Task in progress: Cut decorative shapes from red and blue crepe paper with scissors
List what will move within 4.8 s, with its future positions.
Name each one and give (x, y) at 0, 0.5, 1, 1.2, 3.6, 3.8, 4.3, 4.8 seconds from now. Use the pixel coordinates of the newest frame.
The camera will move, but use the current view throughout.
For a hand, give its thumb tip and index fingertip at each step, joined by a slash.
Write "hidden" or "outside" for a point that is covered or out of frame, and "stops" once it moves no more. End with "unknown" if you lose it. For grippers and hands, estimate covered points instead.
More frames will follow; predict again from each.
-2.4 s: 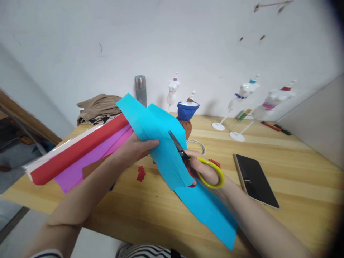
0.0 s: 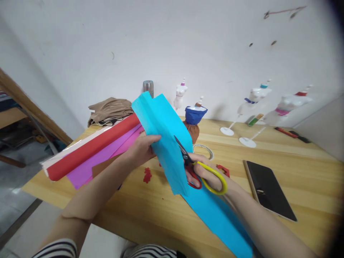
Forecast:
scissors with red and yellow handles: (195, 168) (196, 167) (196, 166) (195, 166) (181, 173) (185, 174) (215, 158) (213, 174)
long light blue crepe paper sheet: (182, 176) (182, 177) (182, 178) (183, 180) (183, 189) (176, 176) (187, 182) (188, 185)
right hand: (195, 166)/(188, 177) (197, 164)/(190, 176) (194, 162)/(189, 175) (195, 165)/(190, 176) (181, 163)/(167, 158) (185, 163)/(169, 159) (194, 159)/(188, 144) (214, 179)/(194, 174)

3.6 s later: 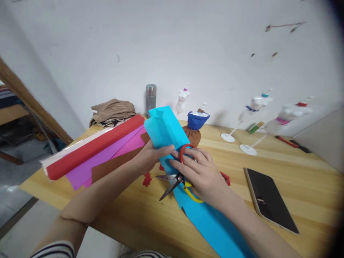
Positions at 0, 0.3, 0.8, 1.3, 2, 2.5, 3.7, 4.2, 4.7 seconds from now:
scissors with red and yellow handles: (182, 178) (186, 179) (217, 164) (215, 180) (205, 175) stops
long light blue crepe paper sheet: (184, 193) (177, 180) (188, 187) (188, 190) (187, 192) (186, 193) (185, 194) hidden hidden
left hand: (178, 146)/(180, 143) (175, 140)/(177, 140) (170, 138)/(175, 139) (161, 130)/(172, 133) unknown
right hand: (182, 167)/(168, 162) (186, 168)/(170, 163) (196, 164)/(190, 148) (216, 185)/(195, 179) (203, 170)/(192, 178) (201, 160)/(188, 173) (204, 166)/(187, 174) (204, 166)/(188, 176) (204, 172)/(186, 174)

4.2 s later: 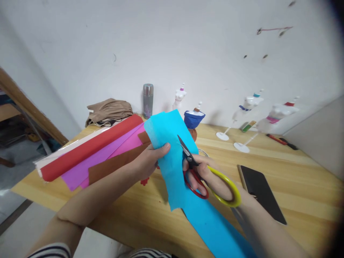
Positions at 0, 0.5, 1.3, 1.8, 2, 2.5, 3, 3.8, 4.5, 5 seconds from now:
scissors with red and yellow handles: (200, 170) (200, 171) (206, 171) (208, 169) (206, 167) (208, 166) (210, 164) (210, 166) (212, 163) (211, 164)
right hand: (200, 163)/(185, 173) (200, 169)/(183, 172) (208, 171)/(186, 170) (202, 168)/(188, 172) (203, 165)/(189, 171) (207, 172)/(194, 171) (213, 172)/(194, 169) (209, 172)/(193, 170) (215, 165)/(190, 166) (215, 171)/(190, 165)

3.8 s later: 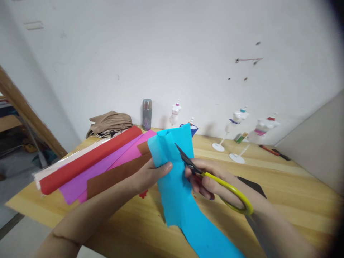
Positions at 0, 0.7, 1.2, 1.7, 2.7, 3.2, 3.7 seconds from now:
scissors with red and yellow handles: (203, 176) (206, 173) (205, 173) (208, 171) (245, 178) (260, 182) (192, 197)
long light blue crepe paper sheet: (184, 202) (183, 203) (183, 204) (183, 204) (132, 138) (98, 139) (105, 152)
left hand: (175, 162)/(184, 165) (178, 168)/(187, 171) (180, 166)/(189, 170) (179, 167)/(186, 165) (101, 107)/(107, 104) (80, 138)/(90, 130) (91, 159)/(109, 164)
right hand: (202, 180)/(189, 180) (206, 173)/(187, 176) (206, 179)/(187, 175) (202, 168)/(191, 174) (254, 171)/(216, 170) (251, 169)/(219, 169) (173, 202)/(179, 200)

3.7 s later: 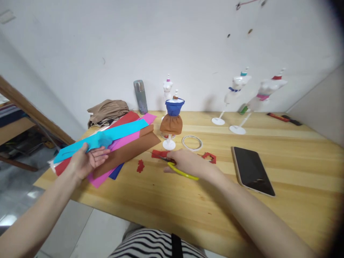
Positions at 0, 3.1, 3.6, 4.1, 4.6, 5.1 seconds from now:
scissors with red and yellow handles: (176, 167) (171, 176) stops
left hand: (90, 146)/(105, 148) (170, 119)/(174, 118) (175, 125)/(170, 129) (177, 123)/(172, 130) (173, 118)/(170, 130) (178, 126)/(177, 124)

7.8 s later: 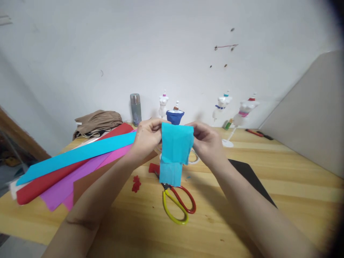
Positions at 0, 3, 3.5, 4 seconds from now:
small light blue crepe paper piece: (175, 153) (181, 150) (172, 149) (181, 140)
left hand: (173, 130)/(173, 128) (169, 122)/(172, 134) (182, 134)/(168, 143) (163, 109)/(169, 133)
right hand: (178, 134)/(183, 135) (178, 139)/(177, 140) (176, 141)/(174, 136) (179, 132)/(180, 139)

